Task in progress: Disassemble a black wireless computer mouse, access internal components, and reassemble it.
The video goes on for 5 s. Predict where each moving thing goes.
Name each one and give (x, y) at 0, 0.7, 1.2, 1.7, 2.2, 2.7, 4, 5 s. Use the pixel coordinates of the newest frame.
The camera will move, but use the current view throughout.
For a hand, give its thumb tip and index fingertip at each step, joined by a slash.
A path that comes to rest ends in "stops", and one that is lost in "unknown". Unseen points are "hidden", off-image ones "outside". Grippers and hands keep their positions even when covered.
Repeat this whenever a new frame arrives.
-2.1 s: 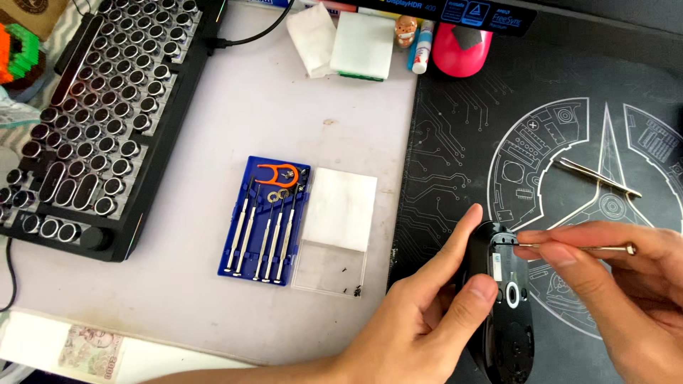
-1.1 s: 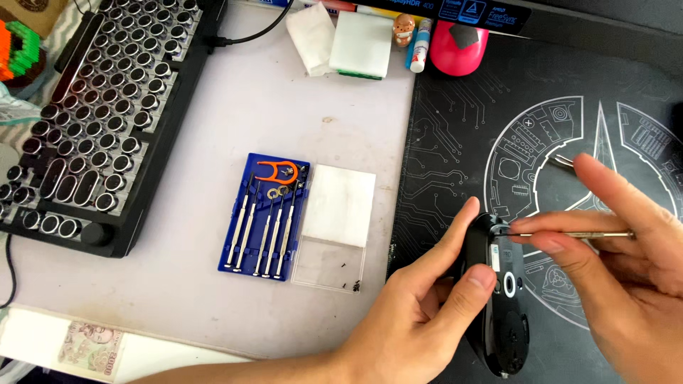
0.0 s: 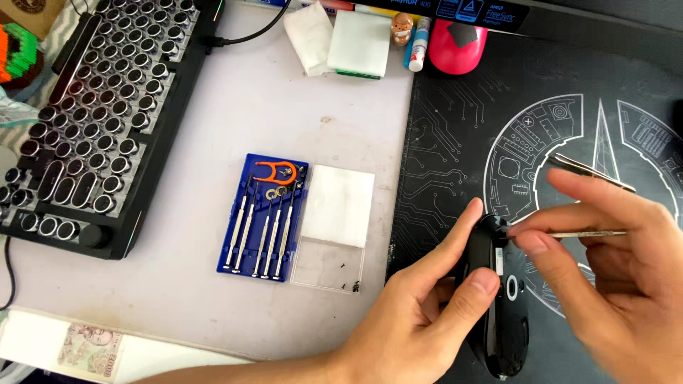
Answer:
black wireless mouse: (499, 297) (505, 297) (464, 267) (418, 222) (431, 240) (452, 256) (462, 248) (451, 240)
silver precision screwdriver: (568, 235) (575, 239) (605, 231) (526, 224) hidden hidden hidden (535, 241)
left hand: (487, 279)/(482, 201) (487, 272)/(477, 202) (440, 234)/(439, 177) (420, 194)/(426, 168) (457, 213)/(447, 199) (414, 182)/(467, 182) (392, 163)/(463, 187) (384, 156)/(452, 178)
right hand: (526, 240)/(558, 177) (541, 247)/(559, 188) (564, 238)/(588, 175) (510, 232)/(492, 219) (524, 246)/(514, 229) (480, 307)/(504, 210) (518, 284)/(520, 204) (554, 251)/(555, 226)

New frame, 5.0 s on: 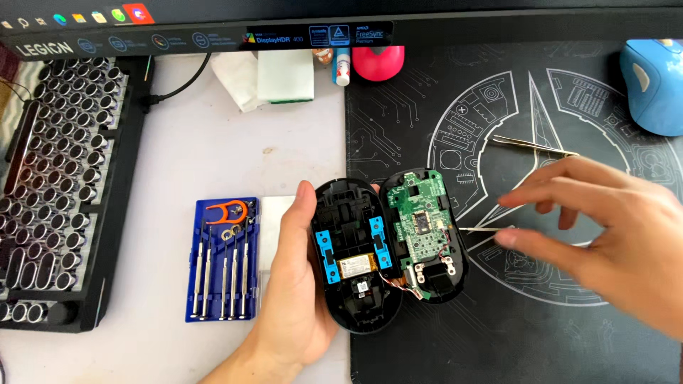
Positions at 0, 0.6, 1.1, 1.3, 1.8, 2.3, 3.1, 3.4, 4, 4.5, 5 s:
black wireless mouse: (390, 251) (388, 250) (388, 250) (388, 255) (398, 259) (427, 265) (431, 270) (429, 266) (433, 265) (437, 260) (436, 253)
silver precision screwdriver: (483, 229) (478, 214) (485, 200) (474, 229) (468, 247) (472, 238) (482, 241) (473, 236) (471, 230) (477, 205) (504, 188)
left hand: (305, 186)/(384, 188) (308, 185)/(383, 189) (306, 186)/(382, 189) (312, 188)/(386, 193) (323, 194)/(396, 198) (358, 233)/(393, 194) (356, 254)/(394, 201) (352, 245)/(383, 195) (352, 251)/(385, 190) (357, 254)/(390, 191) (399, 261)/(407, 198)
right hand: (501, 236)/(500, 211) (490, 219)/(487, 224) (499, 207)/(485, 206) (490, 238)/(476, 233) (488, 254)/(466, 254) (491, 248)/(475, 246) (499, 250)/(479, 248) (488, 245)/(471, 244) (488, 240)/(468, 238) (489, 213)/(478, 218) (507, 191)/(507, 197)

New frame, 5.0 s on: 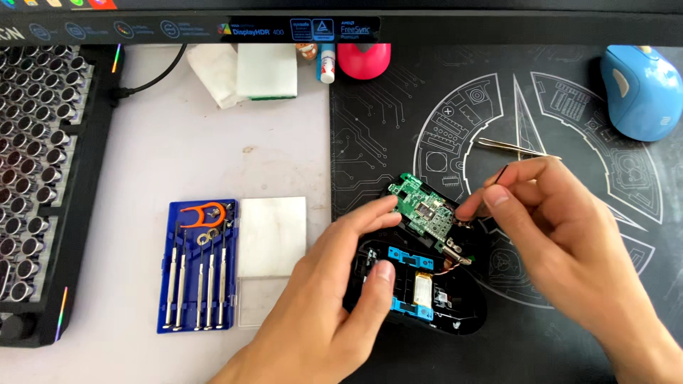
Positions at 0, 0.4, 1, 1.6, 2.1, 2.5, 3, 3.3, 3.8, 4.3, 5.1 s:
silver precision screwdriver: (490, 190) (513, 184) (545, 185) (522, 188) (479, 208) (474, 210) (481, 210) (500, 239) (481, 272) (477, 274) (462, 291)
left hand: (384, 266)/(393, 199) (396, 273)/(403, 204) (349, 282)/(382, 198) (383, 331)/(398, 241) (398, 341)/(404, 252) (398, 338)/(406, 250) (399, 293)/(394, 237) (402, 278)/(404, 251) (418, 302)/(416, 282) (409, 288)/(409, 286) (399, 286)/(394, 286)
right hand: (493, 193)/(492, 198) (522, 177)/(517, 186) (534, 192)/(530, 177) (518, 180)/(495, 193) (466, 202)/(451, 218) (462, 203)/(446, 219) (471, 202)/(453, 223) (497, 234)/(475, 250) (499, 262)/(466, 275) (490, 269)/(457, 278) (456, 294)/(434, 293)

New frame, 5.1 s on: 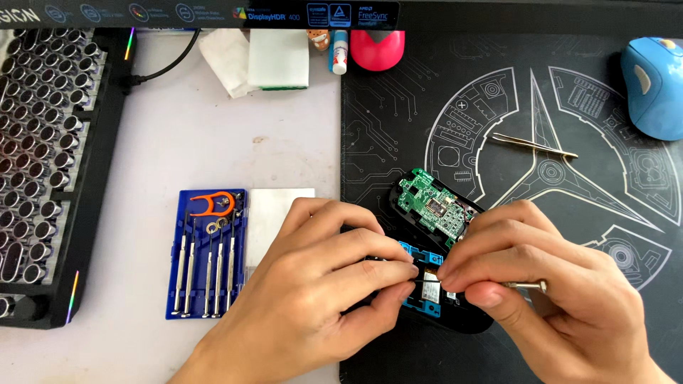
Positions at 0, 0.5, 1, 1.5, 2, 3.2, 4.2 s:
black wireless mouse: (430, 252) (430, 252) (430, 252) (430, 252) (441, 259) (479, 241) (450, 254)
silver precision screwdriver: (482, 284) (487, 282) (486, 283) (512, 268) (543, 244) (604, 211) (547, 237)
left hand: (417, 277)/(412, 277) (417, 282)/(412, 268) (417, 281)/(413, 272) (393, 329)/(398, 227) (402, 330)/(418, 239) (428, 324)/(425, 240) (413, 328)/(425, 246)
right hand: (476, 286)/(452, 285) (478, 285)/(456, 284) (480, 288)/(456, 286) (498, 271)/(479, 273) (530, 238)/(510, 241) (583, 203)/(570, 224) (530, 231)/(524, 241)

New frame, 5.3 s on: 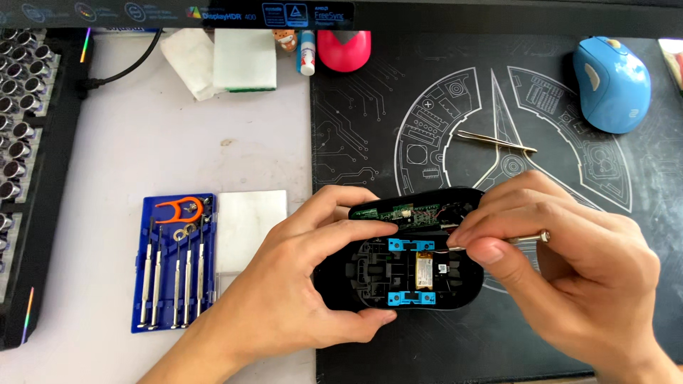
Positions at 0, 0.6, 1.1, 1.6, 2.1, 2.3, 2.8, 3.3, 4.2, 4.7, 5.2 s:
silver precision screwdriver: (495, 242) (480, 238) (474, 237) stops
right hand: (475, 239)/(477, 253) (456, 235)/(460, 245) (448, 234)/(450, 243) (443, 235)/(444, 243) (440, 234)/(449, 240) (444, 233)/(448, 240) (445, 234)/(446, 241) (442, 235)/(444, 244) (436, 234)/(453, 239) (433, 235)/(457, 245) (435, 235)/(454, 240)

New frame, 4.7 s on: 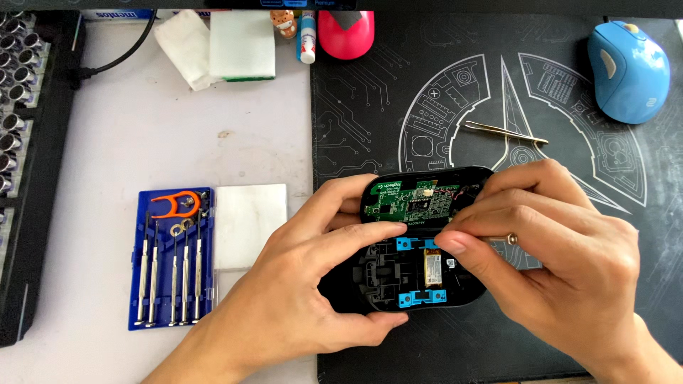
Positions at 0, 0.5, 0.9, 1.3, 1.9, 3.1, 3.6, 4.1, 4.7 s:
silver precision screwdriver: (481, 237) (481, 235) (482, 233) (483, 234) (482, 234) (485, 240) (483, 260) (480, 247) (487, 262)
right hand: (440, 230)/(465, 242) (441, 231)/(462, 236) (442, 229)/(463, 234) (444, 228)/(464, 236) (441, 229)/(463, 235) (433, 234)/(469, 242) (431, 225)/(489, 267) (457, 235)/(459, 240) (444, 226)/(498, 268)

